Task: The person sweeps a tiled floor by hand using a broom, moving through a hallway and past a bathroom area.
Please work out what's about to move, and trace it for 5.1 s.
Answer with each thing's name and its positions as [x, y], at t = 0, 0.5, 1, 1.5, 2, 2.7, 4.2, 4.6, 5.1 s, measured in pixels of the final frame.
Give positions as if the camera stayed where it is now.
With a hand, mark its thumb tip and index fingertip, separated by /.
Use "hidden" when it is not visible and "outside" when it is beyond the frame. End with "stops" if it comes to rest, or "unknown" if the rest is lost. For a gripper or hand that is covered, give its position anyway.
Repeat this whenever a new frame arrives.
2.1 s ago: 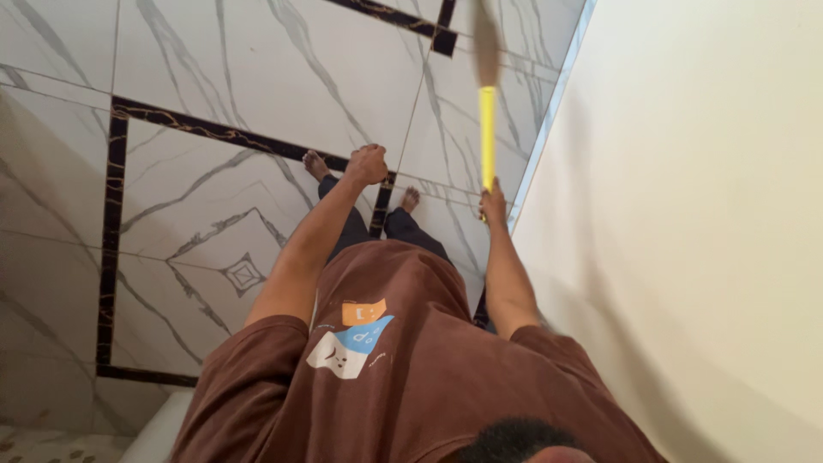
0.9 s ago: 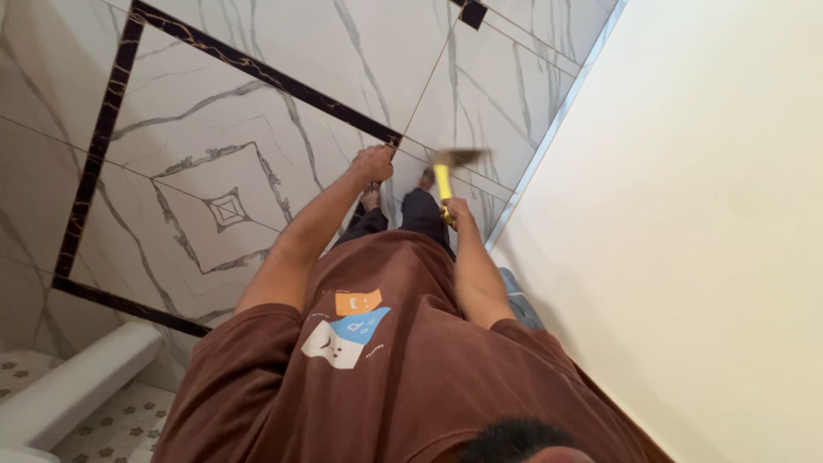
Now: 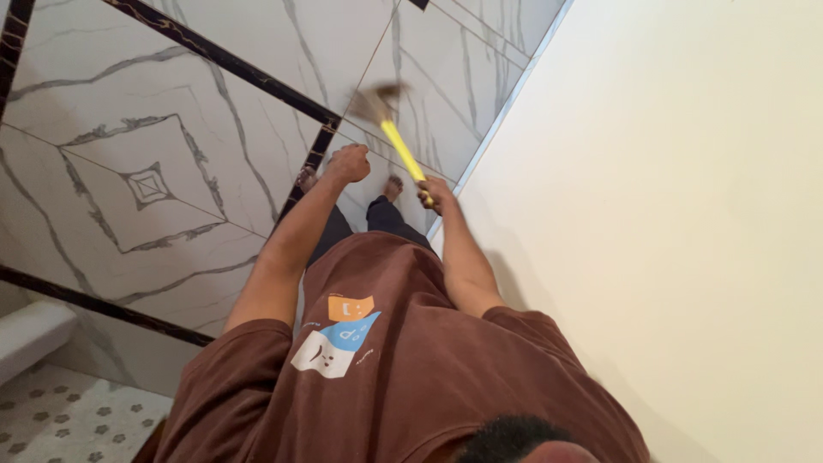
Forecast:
grass broom with yellow handle: [391, 131] [506, 127] [497, 26] outside outside outside outside outside outside
left hand: [363, 161]/[364, 153] [388, 136]/[387, 128] [405, 83]/[402, 74] [391, 20]/[386, 16] outside outside outside outside outside
right hand: [415, 182]/[416, 173] [470, 168]/[473, 171] [508, 120]/[516, 107] [472, 29]/[474, 32] outside/[516, 3] outside outside outside outside

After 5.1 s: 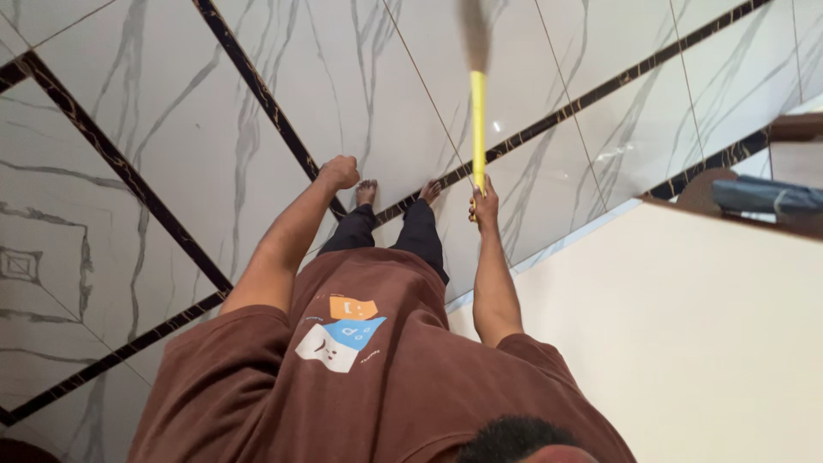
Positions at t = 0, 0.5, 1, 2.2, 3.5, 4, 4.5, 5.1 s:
grass broom with yellow handle: [478, 87] [455, 99] [589, 68] [638, 28] outside outside outside outside
left hand: [355, 173]/[353, 167] [405, 172]/[404, 168] [468, 138]/[464, 135] outside outside outside outside outside
right hand: [473, 182]/[486, 167] [468, 139]/[469, 136] [568, 158]/[572, 146] [609, 60]/[611, 64] outside outside outside outside

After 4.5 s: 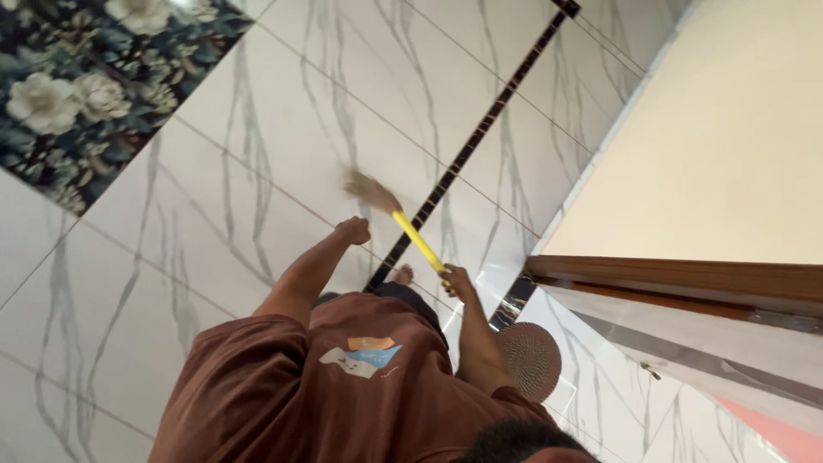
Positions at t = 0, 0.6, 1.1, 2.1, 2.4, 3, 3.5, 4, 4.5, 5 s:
grass broom with yellow handle: [403, 220] [542, 206] [536, 67] outside outside outside outside outside outside outside
left hand: [366, 232]/[366, 226] [440, 197]/[437, 195] [477, 118]/[474, 121] [504, 8]/[500, 14] outside outside outside outside outside outside
right hand: [435, 272]/[442, 261] [515, 222]/[515, 227] [560, 119]/[559, 127] outside outside outside outside outside outside outside

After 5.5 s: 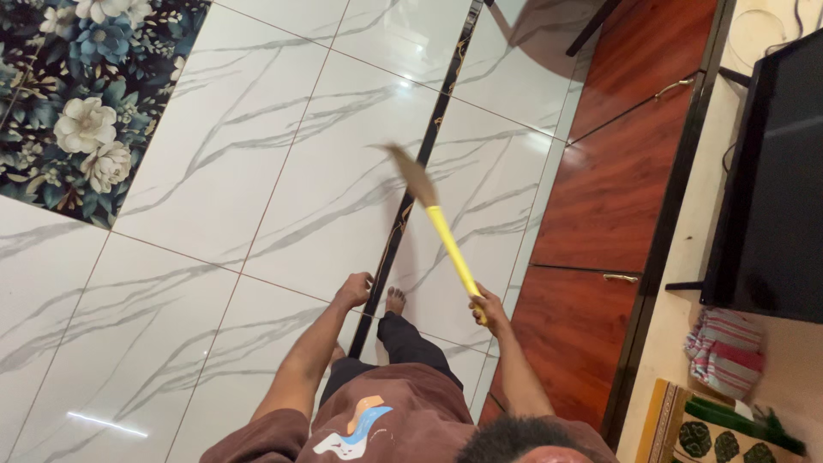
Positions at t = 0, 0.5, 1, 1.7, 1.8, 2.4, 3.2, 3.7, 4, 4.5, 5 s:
grass broom with yellow handle: [438, 221] [428, 274] [477, 236] [342, 200] [358, 200] [288, 320] [258, 340] [257, 236] [258, 271] [187, 189] [213, 258]
left hand: [368, 291]/[375, 280] [362, 293]/[375, 282] [370, 288]/[377, 280] [324, 321]/[329, 310] [315, 334]/[317, 323] [274, 389]/[275, 377] [246, 392]/[251, 377] [265, 350]/[268, 341] [272, 318]/[271, 310] [264, 240]/[271, 240] [240, 277]/[236, 279]
right hand: [467, 292]/[471, 276] [431, 309]/[431, 309] [477, 299]/[484, 287] [389, 281]/[387, 265] [398, 287]/[397, 276] [325, 340]/[329, 342] [283, 355]/[285, 351] [288, 305]/[293, 292] [261, 272]/[265, 273] [265, 280]/[262, 272] [291, 207]/[291, 200]

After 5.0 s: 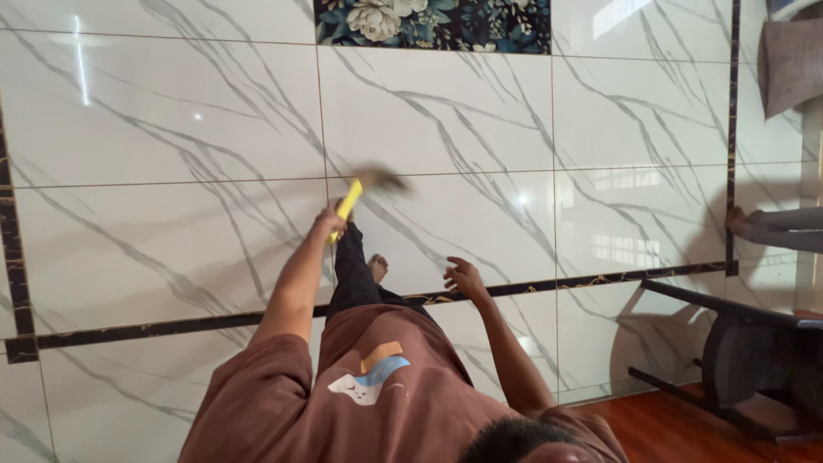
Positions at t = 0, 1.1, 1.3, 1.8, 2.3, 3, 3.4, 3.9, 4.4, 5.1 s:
grass broom with yellow handle: [354, 192] [255, 14] [209, 49] [274, 120] outside outside [185, 107] outside [165, 100] outside
left hand: [348, 224]/[342, 218] [288, 113]/[281, 95] [287, 114]/[267, 107] [314, 115]/[310, 116] [303, 85]/[297, 78] [250, 140]/[247, 142] [177, 119]/[178, 114] [129, 134]/[130, 130] [137, 100]/[143, 106] [143, 34]/[146, 34]
right hand: [444, 265]/[445, 255] [368, 138]/[368, 125] [332, 98]/[327, 81] [308, 87]/[311, 79] [276, 71]/[280, 68] [291, 49]/[292, 43] [245, 109]/[244, 111] [211, 39]/[219, 31] [229, 87]/[232, 88] [200, 1]/outside

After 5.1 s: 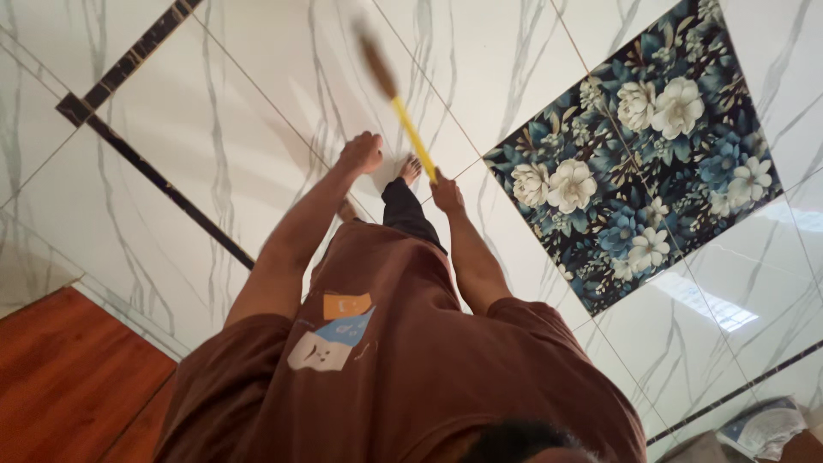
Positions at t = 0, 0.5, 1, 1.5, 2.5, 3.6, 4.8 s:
grass broom with yellow handle: [401, 109] [545, 69] [457, 133] [529, 85] [391, 103] [214, 200] [305, 8]
left hand: [376, 152]/[378, 144] [376, 155]/[375, 149] [397, 139]/[398, 133] [406, 133]/[406, 127] [383, 144]/[386, 140] [225, 209]/[229, 203] [227, 139]/[231, 133]
right hand: [429, 173]/[434, 155] [507, 139]/[526, 130] [503, 172]/[502, 161] [506, 167]/[525, 157] [431, 173]/[442, 167] [281, 198]/[272, 188] [346, 51]/[346, 39]

